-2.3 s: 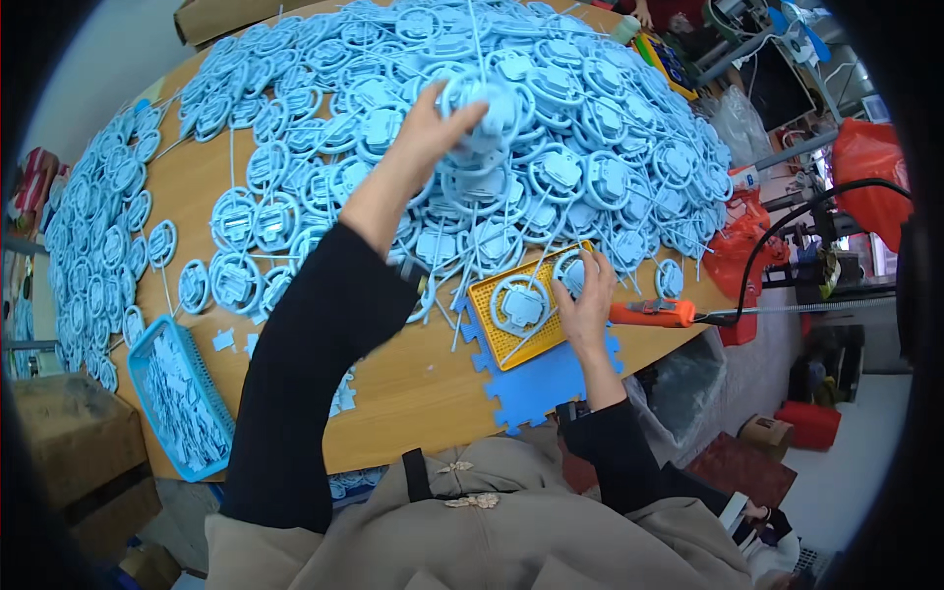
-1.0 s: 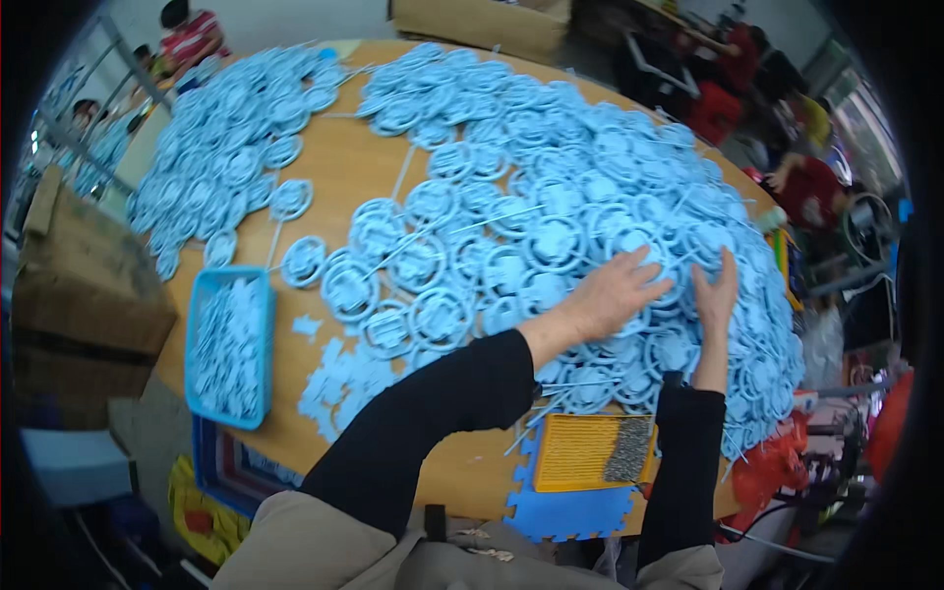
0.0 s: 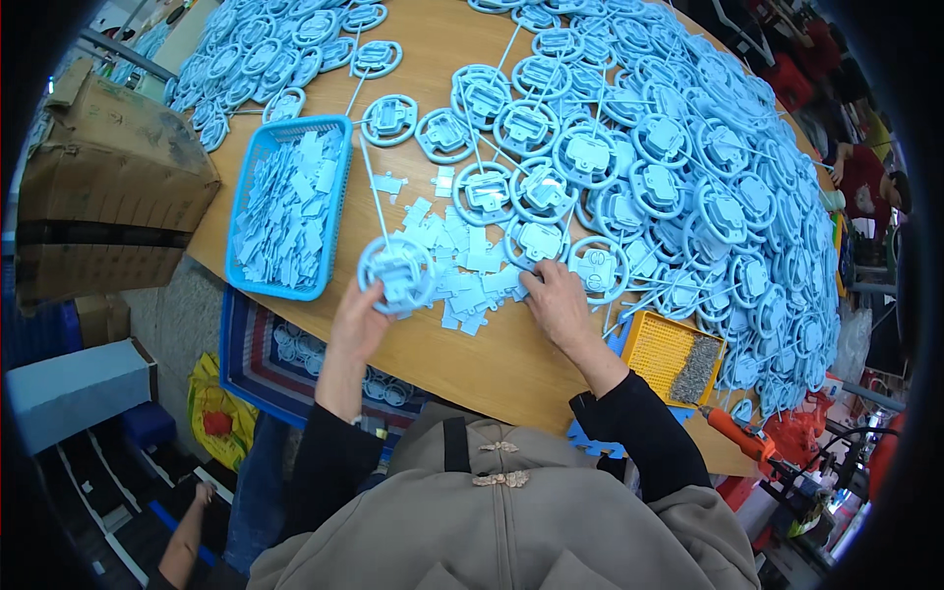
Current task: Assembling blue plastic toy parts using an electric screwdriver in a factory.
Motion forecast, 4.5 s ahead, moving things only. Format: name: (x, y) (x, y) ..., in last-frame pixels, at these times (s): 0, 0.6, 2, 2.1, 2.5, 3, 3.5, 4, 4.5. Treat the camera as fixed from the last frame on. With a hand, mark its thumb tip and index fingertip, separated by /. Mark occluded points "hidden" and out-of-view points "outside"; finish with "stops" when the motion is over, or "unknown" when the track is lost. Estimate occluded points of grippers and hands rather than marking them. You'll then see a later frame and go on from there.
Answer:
blue plastic toy wheel: (397, 274) (464, 284) (531, 275) (555, 275) (561, 262) (551, 256) (720, 211) (744, 248) (744, 248)
blue plastic toy wheel: (485, 192) (485, 192) (485, 192) (485, 192) (485, 192) (485, 192) (476, 192) (467, 193) (517, 240)
small blue battery cover: (521, 285) (494, 301) (533, 276) (553, 278) (566, 266) (551, 260) hidden hidden hidden
small blue battery cover: hidden hidden hidden hidden hidden hidden (520, 291) (518, 295) (531, 246)
left hand: (381, 280)/(385, 253) (464, 297)/(456, 265) (535, 292)/(522, 255) (555, 293)/(544, 253) (562, 278)/(555, 240) (548, 272)/(545, 236) (528, 194)/(498, 165) (462, 198)/(440, 172) (513, 257)/(486, 230)
right hand: (532, 292)/(531, 281) (514, 306)/(510, 312) (555, 271)/(550, 259) (571, 269)/(568, 257) (586, 269)/(592, 263) (572, 268)/(576, 254) (681, 255)/(683, 236) (523, 303)/(531, 286) (535, 256)/(538, 258)

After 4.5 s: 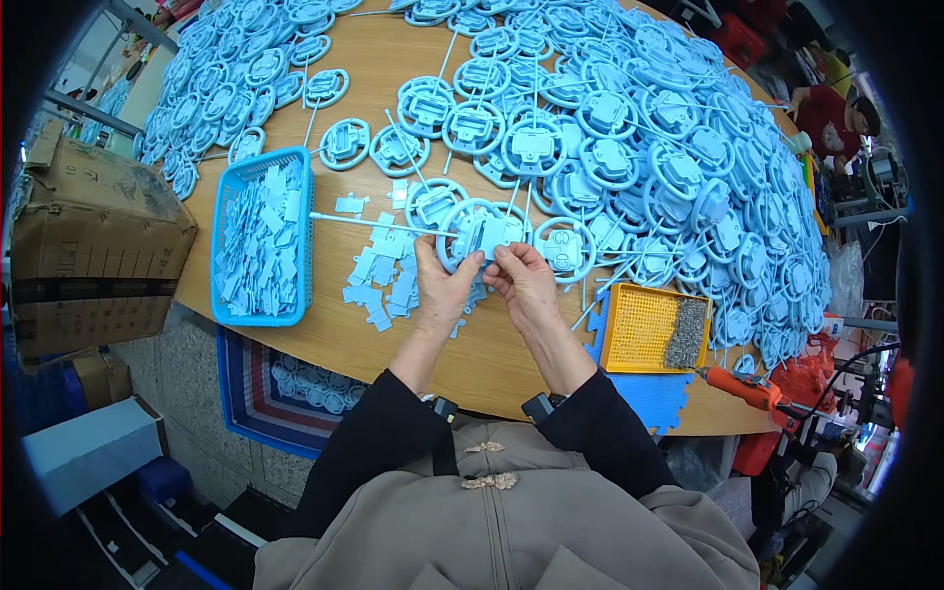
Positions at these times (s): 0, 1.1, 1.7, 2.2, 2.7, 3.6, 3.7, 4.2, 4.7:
blue plastic toy wheel: (479, 236) (643, 155) hidden hidden hidden hidden hidden hidden hidden
blue plastic toy wheel: (437, 205) (435, 209) (429, 242) (461, 241) (531, 234) (573, 144) stops
blue plastic toy wheel: (398, 149) (398, 149) (398, 149) (398, 149) (398, 149) (398, 149) (398, 149) (409, 159) (428, 249)
small blue battery cover: hidden (524, 270) (497, 265) (473, 243) (531, 237) hidden hidden hidden hidden
left hand: (478, 252)/(448, 232) (427, 210)/(392, 192) (427, 244)/(410, 233) (464, 255)/(440, 234) (533, 248)/(510, 211) (521, 235)/(503, 198) (522, 229)/(504, 193) (419, 154)/(379, 143) (422, 244)/(416, 236)
right hand: (500, 248)/(503, 250) (536, 252)/(535, 245) (508, 272)/(507, 262) (478, 255)/(486, 247) (554, 233)/(550, 229) (524, 285)/(529, 258) (531, 287)/(531, 259) (520, 295)/(518, 271) (507, 275)/(507, 264)

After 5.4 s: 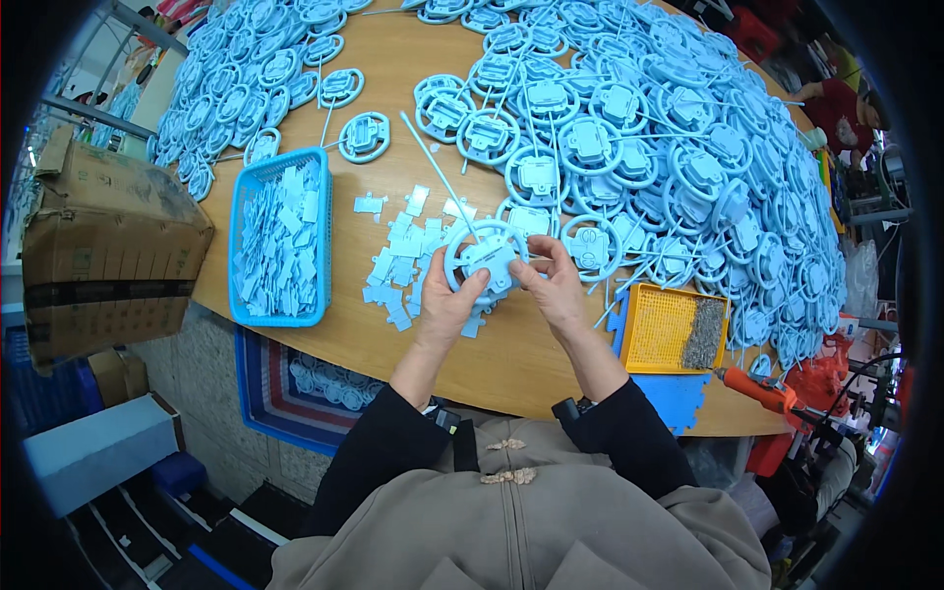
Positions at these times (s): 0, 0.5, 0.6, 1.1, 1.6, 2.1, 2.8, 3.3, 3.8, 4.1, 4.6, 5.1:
blue plastic toy wheel: (487, 258) (634, 155) (657, 134) hidden hidden hidden hidden hidden hidden hidden hidden hidden
blue plastic toy wheel: (364, 137) (364, 137) (364, 137) (394, 149) (465, 246) (501, 243) hidden hidden hidden hidden hidden hidden
blue plastic toy wheel: (488, 136) (488, 136) (488, 136) (488, 136) (488, 136) (488, 136) (491, 140) (449, 230) (466, 245) (504, 233) (696, 133) hidden
blue plastic toy wheel: (444, 112) (444, 112) (444, 112) (444, 112) (444, 112) (444, 112) (444, 112) (444, 112) (444, 112) (444, 112) (450, 105) (412, 147)
small blue battery cover: hidden (529, 271) (529, 271) (535, 284) (477, 246) (503, 251) hidden hidden hidden hidden hidden hidden
small blue battery cover: hidden hidden hidden hidden hidden hidden (490, 255) (462, 251) (478, 259) (504, 239) hidden hidden
left hand: (487, 273)/(469, 245) (403, 171)/(375, 178) (372, 152)/(333, 164) (400, 156)/(370, 152) (461, 240)/(452, 219) (503, 264)/(479, 217) (490, 138)/(454, 114) (445, 240)/(436, 218) (466, 253)/(458, 229) (502, 248)/(495, 216) (456, 105)/(425, 94) (408, 143)/(396, 137)
right hand: (517, 260)/(528, 242) (629, 199)/(629, 186) (558, 254)/(559, 236) (547, 292)/(550, 277) (493, 263)/(493, 257) (520, 247)/(520, 237) (506, 286)/(500, 269) (486, 265)/(481, 239) (494, 256)/(503, 213) (522, 239)/(520, 233) (643, 187)/(640, 172) (493, 232)/(491, 226)

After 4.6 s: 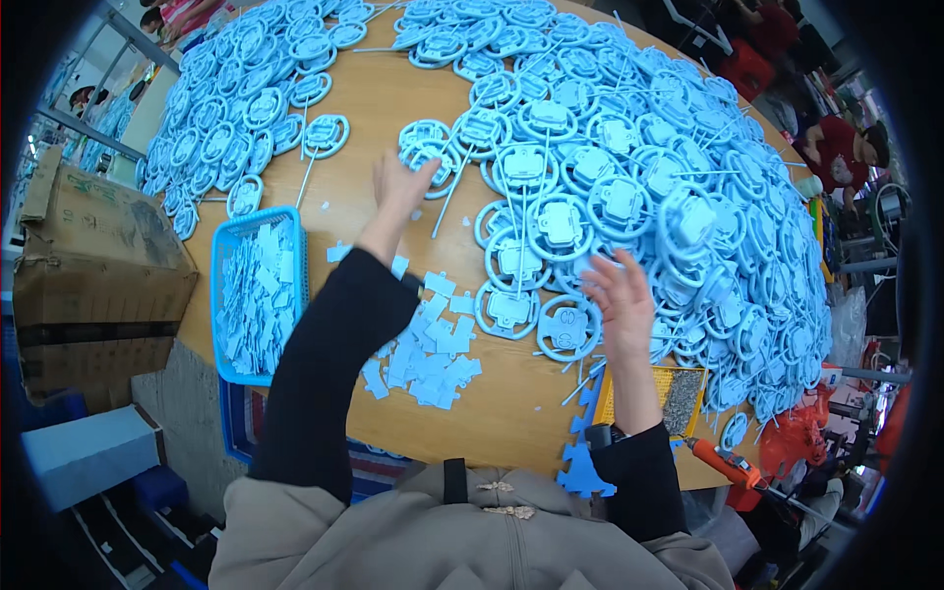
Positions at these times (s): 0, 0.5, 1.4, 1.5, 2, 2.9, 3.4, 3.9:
blue plastic toy wheel: (431, 167) (388, 216) (447, 298) (474, 296) (628, 266) hidden hidden hidden
blue plastic toy wheel: (423, 136) (423, 136) (423, 136) (423, 136) (423, 136) (360, 221) (477, 245) (534, 266)
small blue battery cover: hidden (457, 302) (462, 295) (476, 290) hidden hidden hidden hidden
small blue battery cover: hidden hidden hidden hidden hidden (444, 289) (487, 252) (532, 272)
left hand: (437, 164)/(407, 148) (386, 208)/(374, 197) (443, 284)/(433, 266) (460, 281)/(448, 263) (566, 274)/(558, 223) (373, 223)/(346, 194) (469, 232)/(463, 222) (518, 264)/(520, 240)
right hand: (625, 272)/(625, 251) (469, 304)/(467, 297) (479, 307)/(486, 289) (500, 293)/(505, 279) (635, 279)/(644, 277) (456, 296)/(454, 281) (515, 260)/(512, 245) (555, 283)/(571, 249)

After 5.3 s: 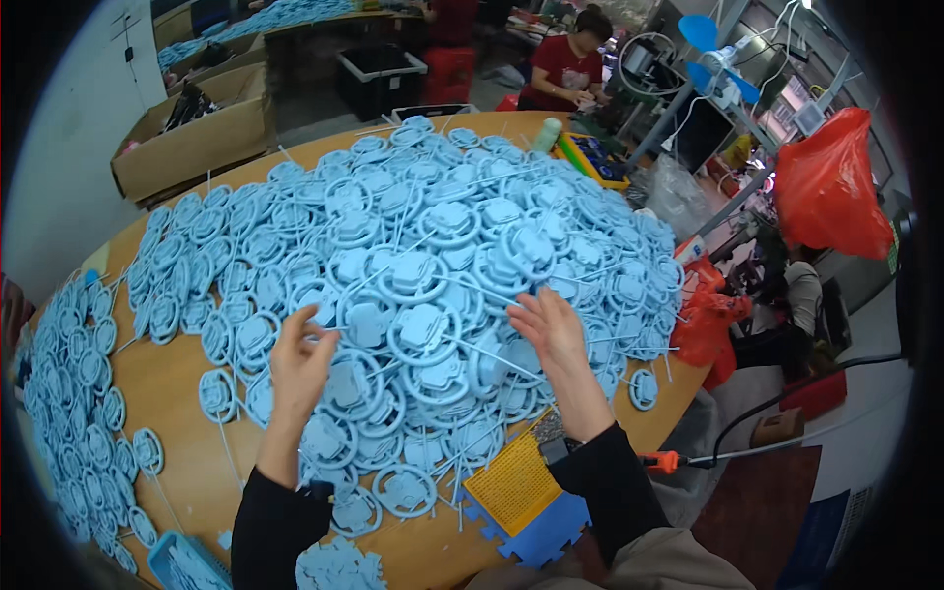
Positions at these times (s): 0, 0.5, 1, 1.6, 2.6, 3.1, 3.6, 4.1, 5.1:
blue plastic toy wheel: hidden hidden hidden hidden (321, 478) (321, 478) (321, 478) (301, 476) (309, 586)
left hand: (336, 338)/(317, 307) (224, 456)/(212, 435) unknown
right hand: (538, 286)/(524, 289) (757, 569)/(848, 265) (821, 525)/(884, 384) (777, 474)/(807, 417) (394, 461)/(387, 421) (492, 390)/(513, 343) (350, 458)/(330, 420) (338, 455)/(312, 439) (316, 545)/(308, 536)

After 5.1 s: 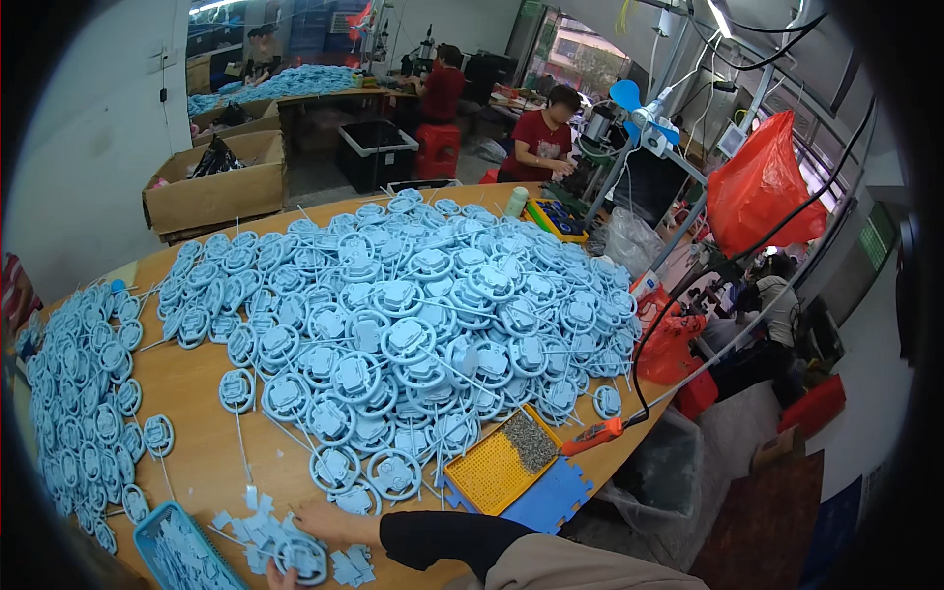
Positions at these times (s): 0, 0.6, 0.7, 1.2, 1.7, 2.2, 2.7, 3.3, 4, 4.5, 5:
blue plastic toy wheel: (299, 558) (266, 535) (264, 533) (279, 505) (308, 456) (313, 443) (330, 459) (404, 362) hidden hidden hidden
blue plastic toy wheel: (238, 389) (238, 389) (238, 389) (238, 389) (238, 389) (238, 389) (238, 389) (238, 389) (244, 382) (240, 422) (266, 473)
small blue battery cover: hidden (292, 518) (289, 514) (308, 492) (331, 462) (327, 442) (336, 462) hidden hidden hidden hidden
small blue battery cover: hidden hidden hidden hidden hidden hidden hidden hidden hidden (301, 512) (311, 489)
left hand: (239, 553)/(221, 532) (258, 541)/(238, 524) (260, 539)/(240, 524) (274, 514)/(250, 496) (310, 468)/(284, 441) (322, 458)/(300, 442) (334, 473)/(315, 453) (384, 405)/(349, 358) (254, 396)/(228, 373) (245, 436)/(228, 404) (265, 489)/(252, 465)
right hand: (311, 531)/(305, 523) (299, 515)/(299, 510) (297, 511)/(295, 505) (319, 486)/(312, 483) (337, 455)/(333, 449) (336, 449)/(338, 450) (343, 450)/(343, 432) (422, 365)/(426, 359) (328, 490)/(321, 477) (313, 521)/(308, 512) (320, 489)/(316, 484)

